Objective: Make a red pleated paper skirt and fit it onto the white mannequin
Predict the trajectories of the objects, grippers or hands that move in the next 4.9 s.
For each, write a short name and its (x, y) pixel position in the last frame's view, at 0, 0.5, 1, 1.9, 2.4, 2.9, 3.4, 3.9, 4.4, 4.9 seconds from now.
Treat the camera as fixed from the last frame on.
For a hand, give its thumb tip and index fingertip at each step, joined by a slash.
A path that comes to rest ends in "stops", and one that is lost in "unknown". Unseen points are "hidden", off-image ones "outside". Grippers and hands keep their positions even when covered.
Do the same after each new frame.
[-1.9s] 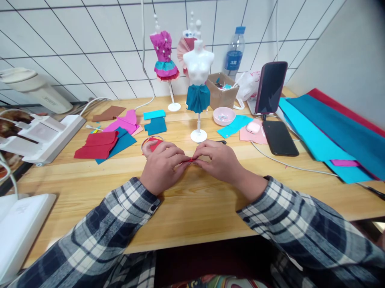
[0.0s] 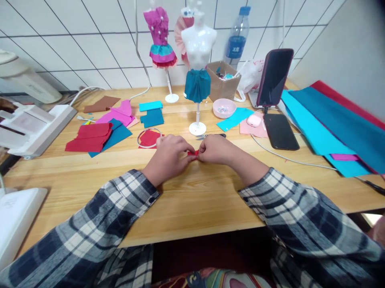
small pleated red paper: (193, 154) (196, 154) (195, 154) (191, 166) (191, 166) (193, 163) (192, 163) (189, 161) (190, 162) (192, 164)
left hand: (193, 155)/(191, 155) (192, 157)/(194, 160) (195, 155)/(193, 157) (191, 161)/(190, 164) (189, 161)/(189, 164) (190, 160)/(189, 163) (193, 160)/(192, 161) (187, 156)/(186, 160) (189, 157)/(187, 160) (191, 159)/(191, 162)
right hand: (196, 158)/(202, 160) (202, 155)/(200, 156) (201, 154)/(198, 156) (196, 160)/(194, 159) (198, 160)/(195, 160) (198, 159)/(199, 162) (198, 159)/(195, 160) (224, 142)/(221, 143) (223, 146)/(219, 149) (198, 157)/(195, 159)

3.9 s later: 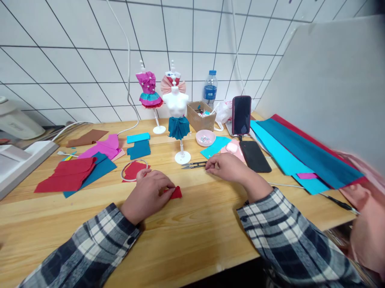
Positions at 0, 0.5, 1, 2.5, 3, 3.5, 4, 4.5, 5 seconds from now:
left hand: (174, 188)/(173, 191) (175, 188)/(174, 192) (177, 190)/(178, 193) (179, 190)/(177, 192) (180, 192)/(179, 193) (176, 191)/(177, 194) (172, 198)/(176, 201) (181, 192)/(180, 183) (180, 194)/(180, 190)
right hand: (208, 170)/(206, 171) (208, 174)/(206, 177) (185, 188)/(181, 190) (186, 184)/(180, 178) (185, 189)/(181, 186) (185, 190)/(186, 191) (192, 185)/(187, 187) (185, 188)/(183, 188) (182, 189)/(182, 181)

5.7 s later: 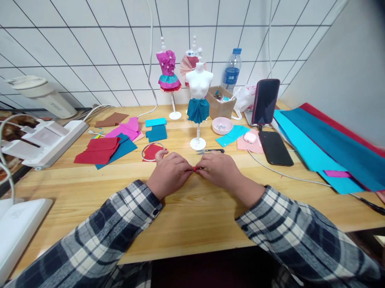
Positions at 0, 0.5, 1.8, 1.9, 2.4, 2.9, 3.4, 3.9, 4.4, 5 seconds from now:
left hand: (192, 170)/(192, 172) (192, 173)/(191, 175) (192, 171)/(186, 170) (191, 170)/(186, 167) (191, 169)/(186, 163) (193, 170)/(192, 172) stops

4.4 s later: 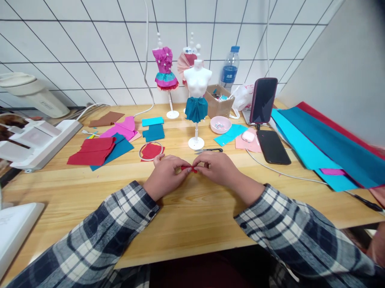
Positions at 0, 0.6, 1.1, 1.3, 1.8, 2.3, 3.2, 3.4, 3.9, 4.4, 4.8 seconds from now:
right hand: (195, 168)/(194, 166) (195, 170)/(193, 168) (196, 170)/(195, 171) (196, 170)/(195, 172) (195, 171)/(194, 171) (197, 169)/(193, 168) (200, 172)/(198, 175) (200, 168)/(195, 166) (196, 168)/(193, 169) (201, 158)/(196, 152) (208, 159)/(205, 155)

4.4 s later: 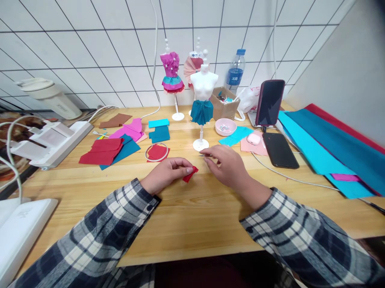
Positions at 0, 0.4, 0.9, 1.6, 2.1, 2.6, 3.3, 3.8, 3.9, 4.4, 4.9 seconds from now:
small pleated red paper: (190, 174) (190, 170) (180, 185) (183, 191) stops
black thread snips: (206, 154) (210, 159) (204, 172) (195, 187) stops
left hand: (195, 171)/(194, 174) (195, 167)/(191, 168) (185, 184)/(185, 184) (190, 191)/(189, 191) (190, 190)/(188, 191) (191, 190)/(189, 191) stops
right hand: (206, 159)/(201, 153) (212, 161)/(210, 156) (206, 170)/(204, 177) (196, 177)/(203, 189) (194, 178)/(202, 189) (194, 178)/(203, 189) (196, 177)/(204, 188) (195, 177)/(203, 190) (195, 178)/(203, 190) (194, 179)/(202, 190) (193, 180)/(201, 190)

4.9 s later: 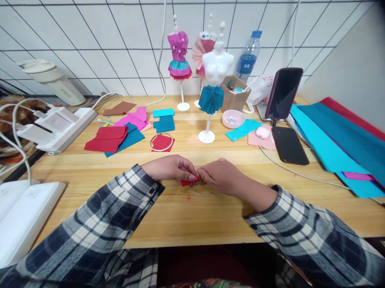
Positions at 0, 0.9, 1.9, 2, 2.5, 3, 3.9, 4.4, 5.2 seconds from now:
small pleated red paper: (189, 181) (190, 180) (192, 162) (197, 155) (199, 154) (199, 105) (222, 109) (219, 106) (219, 116)
black thread snips: (199, 178) (201, 176) (211, 160) (209, 158) (230, 145) stops
white mannequin with teal skirt: (212, 87) (212, 87) (212, 87) (212, 87) (212, 87) (212, 87) (202, 106) (202, 107) (209, 101)
left hand: (198, 181)/(195, 181) (198, 179)/(196, 179) (197, 159)/(193, 158) (199, 158)/(192, 155) (202, 153)/(199, 152) (192, 92)/(187, 99) (214, 81)/(214, 94) (214, 80)/(211, 86) (221, 70)/(222, 87)
right hand: (197, 171)/(205, 181) (200, 168)/(207, 179) (208, 159)/(207, 156) (202, 159)/(203, 156) (201, 154)/(198, 154) (203, 109)/(203, 110) (216, 105)/(212, 113) (215, 99)/(209, 109) (213, 111)/(212, 120)

